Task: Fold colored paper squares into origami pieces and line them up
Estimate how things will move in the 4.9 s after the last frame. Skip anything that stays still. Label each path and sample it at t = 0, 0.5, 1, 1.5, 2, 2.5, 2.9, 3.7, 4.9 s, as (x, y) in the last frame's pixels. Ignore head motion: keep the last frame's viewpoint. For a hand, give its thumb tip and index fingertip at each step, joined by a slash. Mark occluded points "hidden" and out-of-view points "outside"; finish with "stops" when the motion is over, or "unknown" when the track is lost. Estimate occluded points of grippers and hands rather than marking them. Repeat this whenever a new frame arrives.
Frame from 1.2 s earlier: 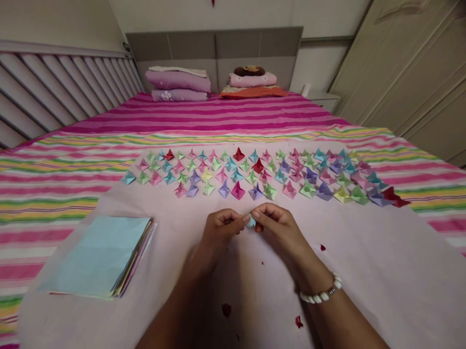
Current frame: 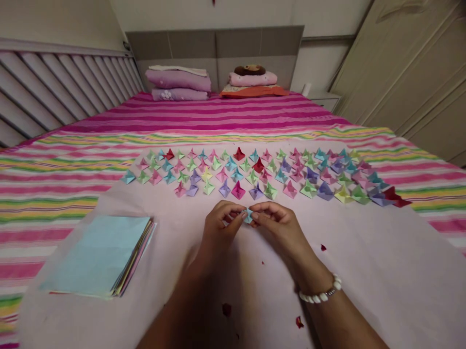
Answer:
small light blue origami piece: (248, 216) (247, 223) (246, 224) (246, 224) (245, 223) (243, 224) (244, 223) (229, 189) (166, 193)
left hand: (244, 214)/(247, 212) (243, 218)/(248, 219) (236, 222)/(238, 222) (232, 223)/(242, 223) (232, 223)/(240, 222) (234, 226)/(241, 222) (232, 226)/(237, 222) (224, 195)/(224, 195) (161, 195)/(162, 199)
right hand: (250, 214)/(250, 210) (251, 216)/(250, 217) (254, 223)/(257, 225) (255, 224)/(258, 226) (255, 222)/(250, 223) (248, 222)/(252, 227) (251, 224)/(250, 224) (256, 207)/(256, 208) (256, 208)/(254, 209)

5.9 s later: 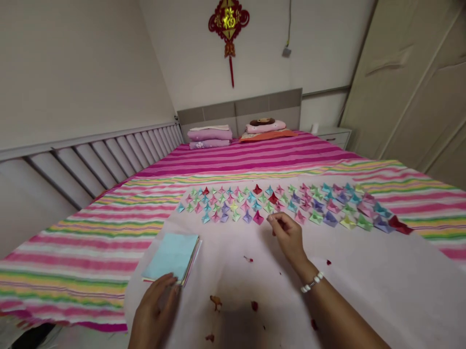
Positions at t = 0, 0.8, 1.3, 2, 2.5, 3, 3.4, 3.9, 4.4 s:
left hand: (175, 289)/(176, 281) (174, 281)/(176, 272) (185, 279)/(179, 260) (187, 278)/(178, 259) (169, 266)/(170, 252) (175, 272)/(180, 265) (179, 279)/(178, 265) stops
right hand: (270, 218)/(270, 224) outside outside outside outside outside outside outside outside

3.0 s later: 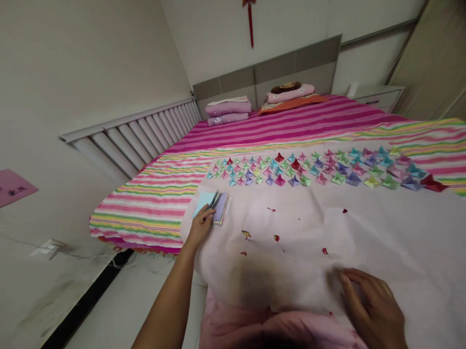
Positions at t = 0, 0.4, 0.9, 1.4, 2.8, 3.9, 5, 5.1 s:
right hand: (343, 280)/(340, 275) (342, 280)/(339, 274) (341, 279)/(339, 275) (342, 281)/(339, 275) (341, 280)/(339, 275) (282, 247)/(279, 244) (226, 226)/(218, 216) (226, 226)/(218, 216)

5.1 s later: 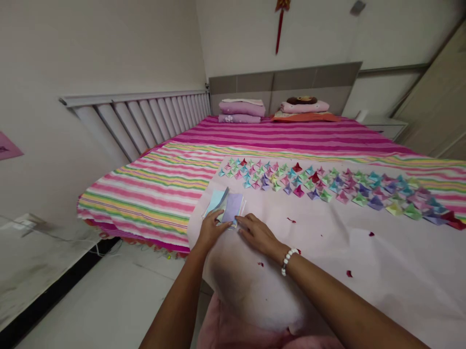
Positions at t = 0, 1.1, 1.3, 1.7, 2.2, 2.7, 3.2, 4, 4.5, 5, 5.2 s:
lavender paper square: (232, 207) (233, 207) (233, 207) (232, 206) (233, 204) (261, 206) (308, 244) (332, 297) (341, 295) (346, 292) (354, 293)
bunch of paper squares with light blue top sheet: (216, 201) (216, 200) (216, 201) (214, 200) (209, 194) (216, 203) (221, 204) stops
left hand: (231, 221)/(226, 211) (228, 219)/(225, 211) (229, 220)/(226, 211) (227, 220)/(225, 209) (221, 214)/(213, 203) (235, 226)/(236, 219) (288, 243)/(294, 248) (322, 268)/(341, 272) (358, 292)/(353, 282) (374, 304)/(359, 296) (376, 305)/(333, 253)
right hand: (241, 230)/(233, 217) (233, 219)/(235, 228) (230, 211)/(232, 219) (229, 208)/(231, 206) (238, 201)/(237, 203) (273, 210)/(275, 211) (325, 263)/(323, 261) (381, 306)/(379, 292) (390, 303)/(378, 286) (377, 316)/(362, 299) (385, 311)/(373, 303)

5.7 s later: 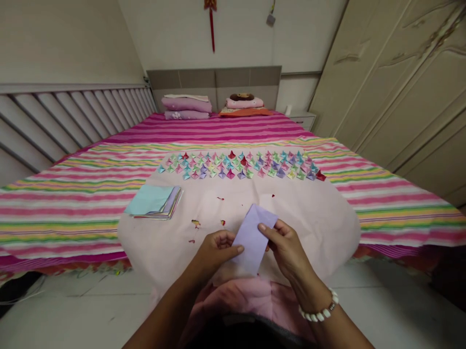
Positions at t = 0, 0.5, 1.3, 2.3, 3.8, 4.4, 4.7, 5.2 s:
lavender paper square: (253, 238) (247, 219) (237, 219) (234, 224) (250, 238) (246, 238) (241, 228) (232, 218)
left hand: (245, 245)/(242, 243) (216, 221)/(227, 217) (220, 214)/(231, 211) (241, 232)/(246, 226) (240, 236)/(238, 241) (236, 232)/(232, 243) (232, 225)/(228, 236) (224, 219)/(221, 230)
right hand: (259, 224)/(259, 226) (254, 225)/(256, 224) (249, 228)/(248, 237) (242, 239)/(243, 242) (242, 234)/(244, 216) (260, 213)/(251, 213) (243, 233)/(246, 241) (243, 239)/(247, 237)

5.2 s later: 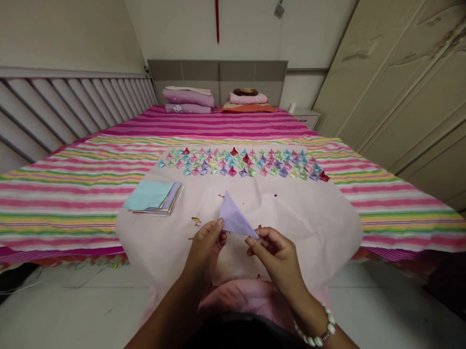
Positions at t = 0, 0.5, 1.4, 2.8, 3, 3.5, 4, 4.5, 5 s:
lavender paper square: (234, 218) (235, 222) (243, 228) (243, 234) (247, 242) (246, 244) (248, 246) (249, 247) (248, 241)
left hand: (227, 219)/(222, 230) (228, 220)/(221, 232) (234, 231)/(231, 240) (238, 233)/(239, 236) (240, 235)/(243, 239) (241, 237)/(244, 244) (243, 239)/(245, 246) (241, 239)/(243, 243) (243, 235)/(238, 225)
right hand: (246, 240)/(250, 238) (252, 242)/(255, 225) (248, 251)/(248, 217) (250, 224)/(250, 243) (252, 222)/(251, 239) (250, 226)/(248, 238) (252, 225)/(250, 236) (250, 234)/(248, 232) (245, 240)/(244, 236)

